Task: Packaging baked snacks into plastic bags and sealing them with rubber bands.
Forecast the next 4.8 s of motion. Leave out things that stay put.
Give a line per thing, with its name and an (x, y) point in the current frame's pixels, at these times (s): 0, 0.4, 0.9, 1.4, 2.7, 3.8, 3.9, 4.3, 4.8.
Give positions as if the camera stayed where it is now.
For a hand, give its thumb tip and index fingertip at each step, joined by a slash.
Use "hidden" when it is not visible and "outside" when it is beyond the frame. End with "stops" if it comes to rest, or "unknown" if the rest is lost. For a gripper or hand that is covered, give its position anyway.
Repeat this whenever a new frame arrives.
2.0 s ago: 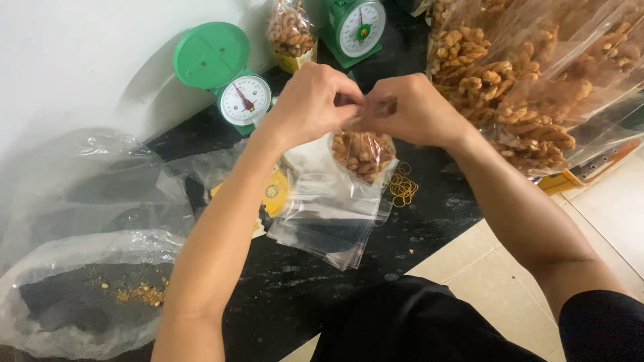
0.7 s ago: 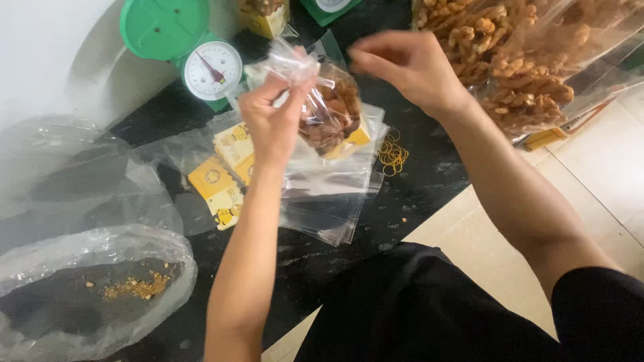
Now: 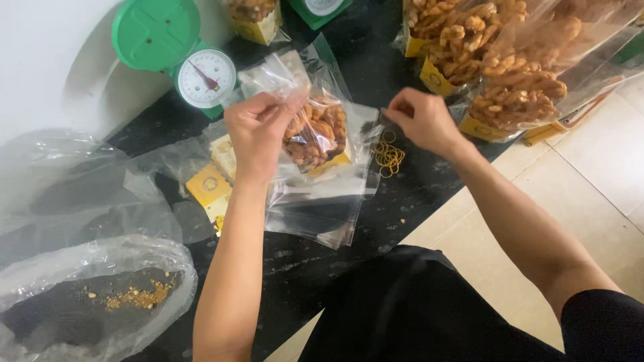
clear bag of twisted snacks: (315, 133) (337, 155) (324, 121) (483, 137) (320, 72) (320, 117) (326, 114) (331, 123) (320, 126)
yellow rubber band: (380, 116) (330, 79) (347, 71) (343, 61) hidden (308, 77) hidden hidden hidden
left hand: (298, 97)/(298, 102) (323, 120)/(324, 115) (310, 76)/(307, 81) (347, 59)/(335, 79) (299, 33)/(300, 61) (297, 48)/(289, 61) (296, 49)/(290, 64) (320, 37)/(302, 48) (298, 65)/(301, 86)
right hand: (386, 114)/(394, 108) (339, 93)/(330, 53) (396, 72)/(386, 79) (329, 82)/(330, 104) (304, 80)/(289, 68) (325, 104)/(339, 110) (336, 82)/(333, 80) (313, 90)/(303, 48) (307, 97)/(297, 64)

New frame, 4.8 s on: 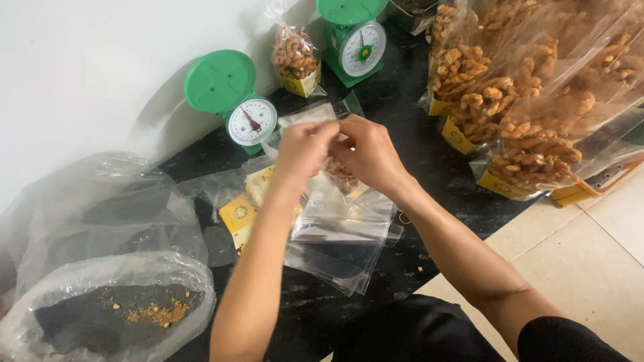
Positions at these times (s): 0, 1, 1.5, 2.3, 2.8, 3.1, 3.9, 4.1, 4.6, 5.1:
clear bag of twisted snacks: (342, 173) (362, 60) (368, 66) stops
clear bag of twisted snacks: (456, 69) (456, 69) (442, 64) (335, 175) (333, 179) (338, 179) (333, 175) (335, 176) (331, 174) (331, 172)
left hand: (329, 119)/(329, 136) (323, 142)/(336, 143) (346, 132)/(354, 133) (301, 135)/(302, 124) (337, 131)/(339, 106) (322, 162)/(314, 129) (323, 159)/(318, 137) (320, 156)/(315, 134) (329, 157)/(321, 130) (319, 148)/(323, 140)
right hand: (333, 146)/(328, 118) (372, 13)/outside (437, 21)/(444, 19) (357, 134)/(347, 92) (337, 165)/(340, 144) (342, 152)/(347, 147) (326, 148)/(337, 133) (327, 148)/(330, 132) (326, 146)/(329, 132) (340, 147)/(337, 133)

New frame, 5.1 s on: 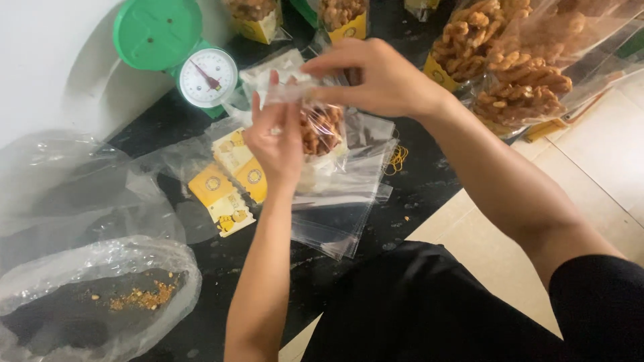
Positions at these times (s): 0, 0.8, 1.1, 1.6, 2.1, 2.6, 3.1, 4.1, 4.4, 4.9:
clear bag of twisted snacks: (317, 131) (331, 132) (349, 153) (325, 107) (447, 138) outside (312, 83) (327, 122) (338, 118) (334, 129)
yellow rubber band: hidden (389, 93) (343, 79) (359, 58) (358, 66) (333, 61) hidden hidden hidden hidden
left hand: (298, 104)/(302, 93) (318, 102)/(318, 85) (341, 116)/(343, 105) (318, 70)/(316, 72) (360, 56)/(360, 73) (328, 19)/(324, 41) (316, 37)/(309, 71) (311, 46)/(303, 65) (308, 46)/(304, 65) (332, 55)/(308, 85)
right hand: (324, 99)/(319, 83) (394, 93)/(400, 80) (356, 100)/(344, 51) (416, 57)/(423, 69) (354, 103)/(345, 122) (338, 130)/(332, 155) (365, 67)/(346, 89) (332, 119)/(354, 119) (360, 90)/(364, 82) (320, 92)/(312, 66)

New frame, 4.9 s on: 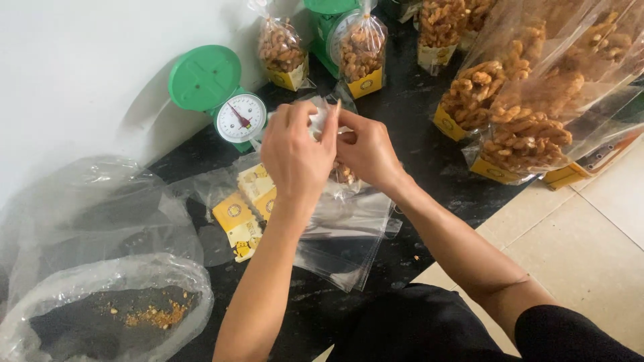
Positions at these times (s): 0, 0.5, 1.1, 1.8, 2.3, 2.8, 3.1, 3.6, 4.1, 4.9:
clear bag of twisted snacks: (342, 168) (331, 166) (287, 81) (283, 74) stops
clear bag of twisted snacks: (441, 31) (441, 31) (441, 31) (445, 17) (396, 95) (291, 155) (294, 157) (303, 159) (307, 157) (309, 159)
left hand: (339, 109)/(318, 131) (303, 133)/(298, 144) (276, 159)/(294, 154) (300, 138)/(316, 136) (300, 106)/(298, 87) (282, 122)/(245, 47) (273, 113)/(270, 106) (285, 123)/(280, 106) (285, 132)/(288, 123) (301, 133)/(296, 116)
right hand: (330, 136)/(325, 114) (321, 146)/(315, 134) (268, 36)/(258, 14) outside outside (298, 103)/(292, 95) (319, 124)/(297, 67) (299, 133)/(297, 123) (295, 134)/(307, 123) (301, 127)/(293, 103)

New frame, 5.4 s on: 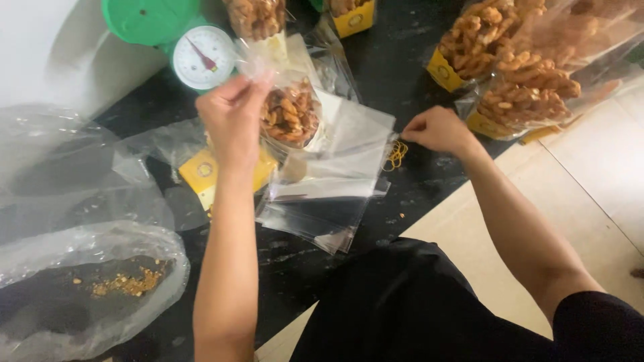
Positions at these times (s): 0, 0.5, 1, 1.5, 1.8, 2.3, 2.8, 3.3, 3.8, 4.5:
clear bag of twisted snacks: (290, 114) (316, 119) (320, 127) (354, 157) (344, 145) (312, 107) (303, 117) (313, 114) (313, 112) (310, 107)
yellow rubber band: hidden (395, 144) (408, 128) (354, 63) (359, 65) (327, 69) hidden hidden hidden (302, 97)
yellow rubber band: hidden hidden (410, 133) (427, 129) stops
yellow rubber band: hidden hidden (405, 134) (425, 143) stops
left hand: (267, 78)/(267, 78) (286, 77)/(284, 68) (291, 83)/(294, 69) (347, 115)/(352, 107) (333, 112)/(334, 103) (290, 64)/(290, 65) (306, 64)/(300, 76) (307, 64)/(310, 64) (313, 61)/(312, 72) (295, 62)/(290, 73)
right hand: (401, 133)/(403, 128) (400, 139)/(407, 137) (413, 123)/(417, 120) (372, 82)/(363, 41) (381, 57)/(369, 50) (338, 90)/(329, 74) (293, 106)/(292, 87) (310, 105)/(307, 92) (320, 90)/(305, 106) (334, 97)/(305, 93)

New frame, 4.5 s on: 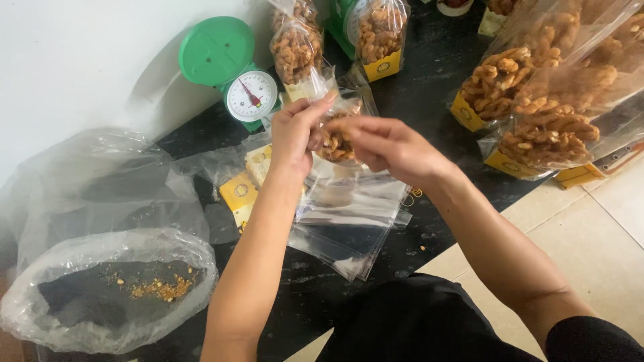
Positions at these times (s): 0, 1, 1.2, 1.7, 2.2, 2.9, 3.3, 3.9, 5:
clear bag of twisted snacks: (338, 138) (332, 135) (336, 129) (338, 129) (338, 132) (332, 141) (359, 179) (345, 118) (330, 120)
yellow rubber band: (332, 129) (335, 123) (340, 145) (336, 150) (336, 164) (351, 136) (359, 112) (381, 83) (350, 97)
left hand: (327, 100)/(323, 109) (304, 111)/(310, 121) (306, 110)/(311, 117) (312, 106)/(320, 111) (317, 105)/(321, 114) (322, 104)/(322, 111) (341, 139)/(342, 138) (335, 87)/(335, 90) (335, 77)/(328, 95)
right hand: (359, 129)/(335, 126) (350, 137)/(333, 120) (349, 146)/(336, 143) (344, 155)/(339, 160) (345, 176)/(350, 182) (355, 154)/(345, 155) (391, 63)/(345, 113) (420, 68)/(413, 88) (383, 118)/(361, 129)

